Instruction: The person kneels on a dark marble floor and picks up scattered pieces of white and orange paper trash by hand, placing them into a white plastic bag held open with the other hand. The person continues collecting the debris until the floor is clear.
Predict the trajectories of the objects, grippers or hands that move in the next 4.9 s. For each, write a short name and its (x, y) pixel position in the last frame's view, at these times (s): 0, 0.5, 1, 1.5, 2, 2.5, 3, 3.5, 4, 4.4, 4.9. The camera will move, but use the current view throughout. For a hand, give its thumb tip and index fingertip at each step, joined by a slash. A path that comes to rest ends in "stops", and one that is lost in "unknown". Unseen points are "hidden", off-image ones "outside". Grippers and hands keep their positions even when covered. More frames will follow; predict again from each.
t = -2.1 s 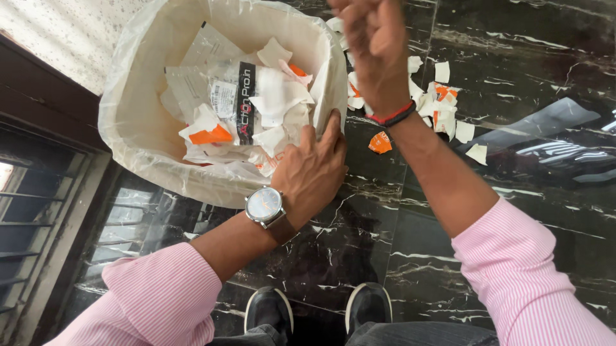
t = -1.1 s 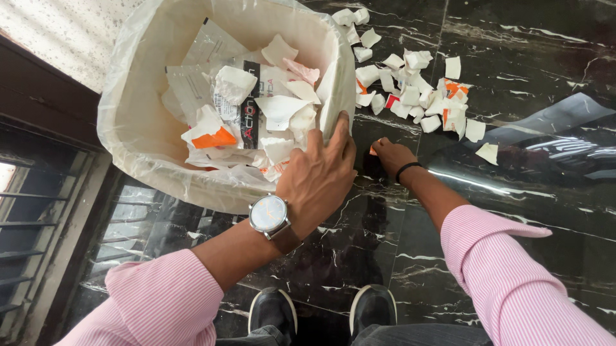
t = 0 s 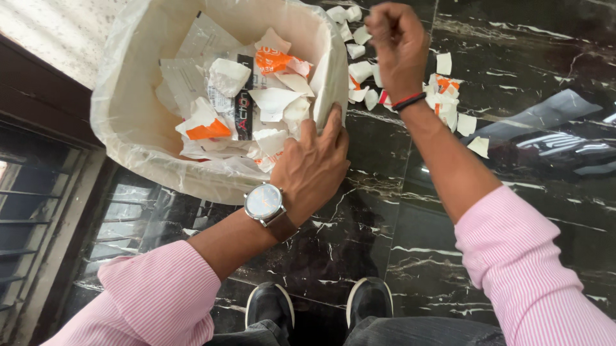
white bin lined with a plastic bag: (219, 96) (224, 86) (233, 79) (227, 82) (221, 89) (218, 95) (221, 90) (226, 92) (233, 90) (229, 92) (226, 92)
small white paper scrap: (478, 146) (478, 146) (471, 127) (447, 144) (418, 109) (377, 58) (290, 64) (261, 86) stops
left hand: (335, 160)/(335, 128) (336, 157)/(329, 124) (333, 154)/(325, 118) (336, 155)/(327, 121) (335, 161)/(327, 127) (333, 167)/(324, 132) (339, 165)/(333, 127) stops
right hand: (375, 20)/(374, 19) (439, 143)/(457, 129) (443, 158)/(465, 136) (435, 160)/(446, 147) (421, 128)/(431, 130) (378, 46)/(379, 45) (311, 64)/(304, 46) (403, 90)/(408, 88) (419, 144)/(421, 132) (416, 141)/(420, 126) (418, 141)/(423, 125)

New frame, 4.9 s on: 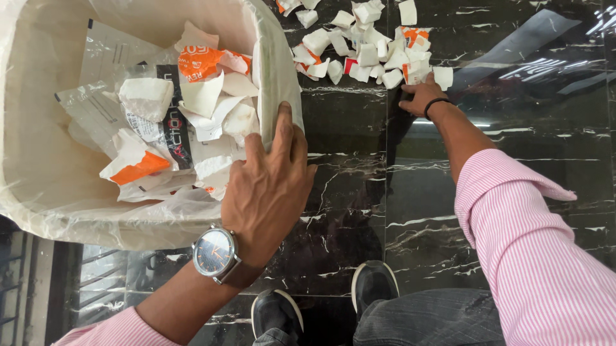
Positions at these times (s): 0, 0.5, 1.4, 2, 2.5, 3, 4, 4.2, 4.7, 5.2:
white bin lined with a plastic bag: (146, 117) (146, 121) (133, 122) (134, 120) (135, 119) (133, 124) (136, 125) (135, 125) stops
large white torn paper piece: (418, 68) (411, 67) (370, 30) (260, 59) (227, 38) (209, 131) stops
small white foam chunk: (392, 79) (392, 79) (392, 79) (392, 79) (392, 79) (392, 79) (334, 74) (295, 8) (175, 137) (175, 137)
left hand: (307, 168)/(287, 129) (301, 167)/(289, 131) (293, 169)/(285, 135) (295, 167)/(289, 135) (301, 166)/(290, 133) (295, 167)/(286, 137) stops
right hand: (400, 106)/(403, 86) (394, 112)/(409, 89) (376, 34)/(385, 41) (260, 38)/(262, 16) (258, 15)/(269, 26) outside/(326, 3) (331, 86)/(336, 59) (293, 22)/(308, 2) (311, 4)/(322, 7) (382, 93)/(390, 61)

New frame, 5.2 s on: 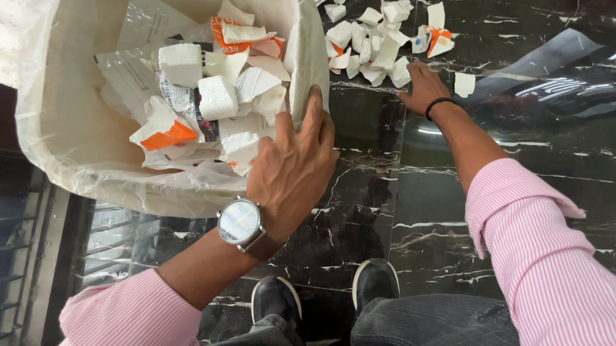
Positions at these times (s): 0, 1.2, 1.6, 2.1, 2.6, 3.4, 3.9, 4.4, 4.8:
white bin lined with a plastic bag: (173, 93) (178, 98) (177, 96) (178, 97) (177, 95) (181, 82) (178, 88) stops
large white foam chunk: (399, 72) (359, 49) (277, 10) (249, 101) stops
white angular scrap: (387, 52) (387, 52) (387, 52) (387, 52) (387, 52) (387, 52) (382, 40) outside (211, 42)
right hand: (399, 94)/(410, 63) (350, 66)/(363, 33) (294, 25)/outside (373, 17)/(377, 25) (378, 107)/(380, 82) (376, 97)/(380, 72) (366, 61)/(378, 39) (322, 21)/(295, 2) outside/(379, 9)

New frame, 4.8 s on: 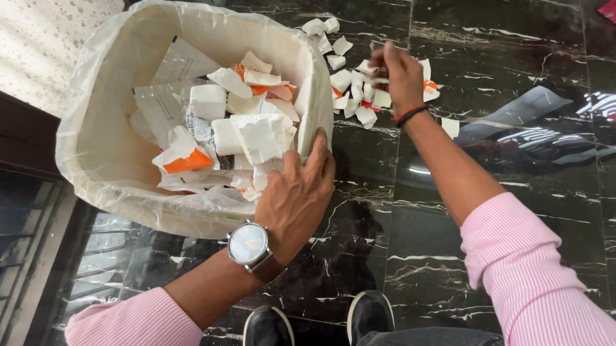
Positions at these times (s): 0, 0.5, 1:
right hand: (389, 47)/(375, 59) (358, 147)/(359, 126) (357, 128)/(368, 102)

